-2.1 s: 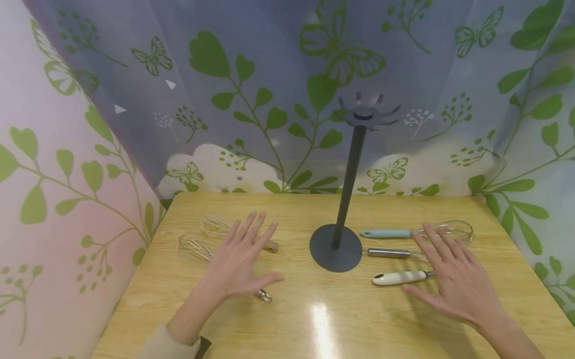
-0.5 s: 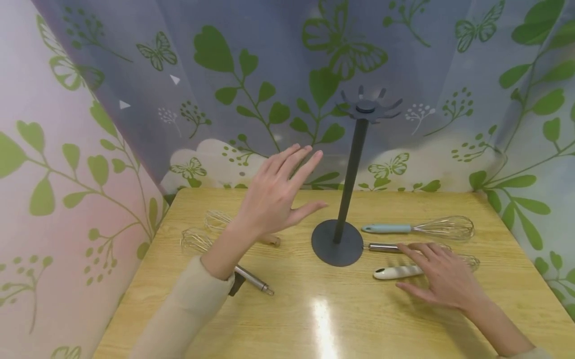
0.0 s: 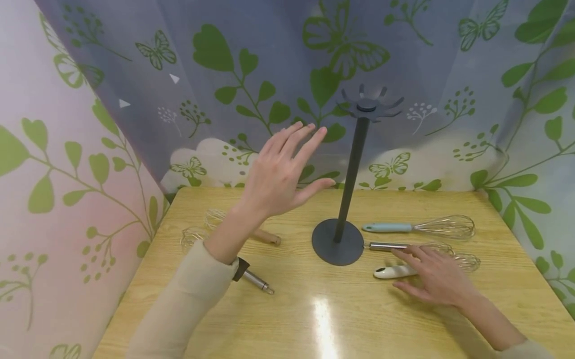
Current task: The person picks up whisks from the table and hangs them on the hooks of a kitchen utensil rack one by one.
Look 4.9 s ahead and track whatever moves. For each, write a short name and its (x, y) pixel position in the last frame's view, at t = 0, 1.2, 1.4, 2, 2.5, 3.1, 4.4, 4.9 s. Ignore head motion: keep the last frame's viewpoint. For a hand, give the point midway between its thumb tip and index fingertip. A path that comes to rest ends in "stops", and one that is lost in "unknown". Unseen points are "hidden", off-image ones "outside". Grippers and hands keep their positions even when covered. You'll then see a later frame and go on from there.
left hand: (329, 159) (351, 122) (354, 122) (357, 123) (353, 121) stops

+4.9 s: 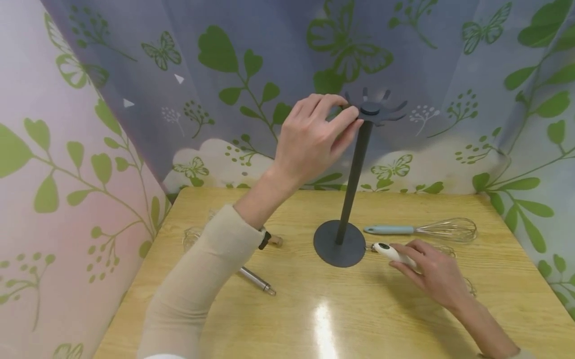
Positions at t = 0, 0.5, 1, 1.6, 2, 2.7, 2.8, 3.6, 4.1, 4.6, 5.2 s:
white-handled whisk: (420, 267) (414, 261) (409, 253) (403, 239) (402, 233) (406, 221) (405, 218) (398, 202) (392, 191) (387, 183) (386, 173)
right hand: (387, 253) (381, 241) (379, 231) (379, 217) (381, 209) (387, 197) (387, 195) (387, 180) (381, 166) (376, 158) (376, 147)

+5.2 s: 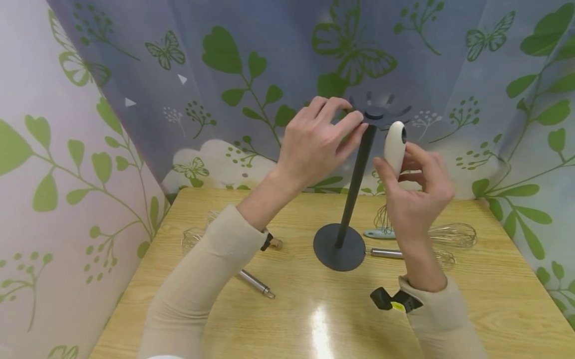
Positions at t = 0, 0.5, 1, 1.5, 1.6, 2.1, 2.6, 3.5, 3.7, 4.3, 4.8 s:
white-handled whisk: (391, 177) (395, 177) (397, 177) (399, 178) (398, 178) (403, 178) (401, 178) (386, 178) (381, 178) (373, 179) (370, 179)
right hand: (381, 151) (383, 149) (384, 149) (385, 147) (385, 147) (386, 148) (382, 147) (375, 152) (374, 153) (369, 156) (366, 157)

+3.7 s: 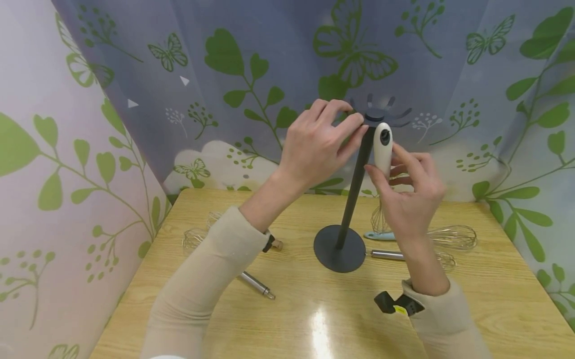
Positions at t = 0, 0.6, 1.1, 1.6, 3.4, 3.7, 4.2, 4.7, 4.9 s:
white-handled whisk: (382, 179) (373, 180) (370, 181) (370, 182) stops
right hand: (375, 155) (369, 157) (367, 158) (365, 164) (373, 219) (376, 224) (378, 229) (377, 236) (377, 239)

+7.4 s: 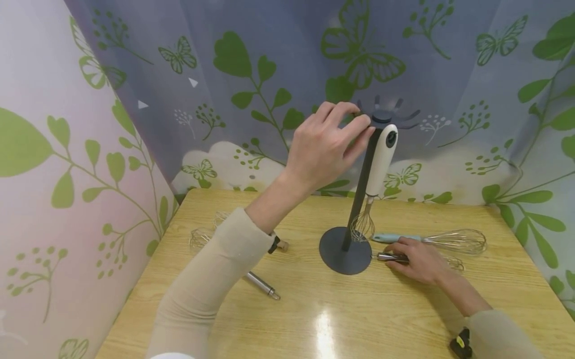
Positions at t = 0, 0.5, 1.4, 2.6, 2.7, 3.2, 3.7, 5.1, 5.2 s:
small steel-handled whisk: (417, 260) (418, 260) (420, 261) (418, 250) (418, 250) (415, 249) (407, 243) (399, 222) (399, 220)
right hand: (382, 255) (382, 255) (383, 252) (386, 237) (386, 237) (384, 234) (382, 226) (386, 201) (387, 199)

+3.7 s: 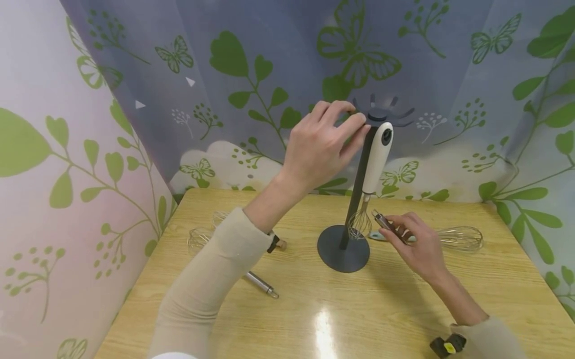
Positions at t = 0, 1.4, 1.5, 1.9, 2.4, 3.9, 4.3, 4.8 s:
small steel-handled whisk: (404, 240) (396, 220) (396, 218) (396, 213) (397, 206) (406, 172) (405, 171) (401, 173)
right hand: (379, 224) (383, 199) (383, 197) (388, 191) (393, 185) (406, 145) (405, 144) (398, 145)

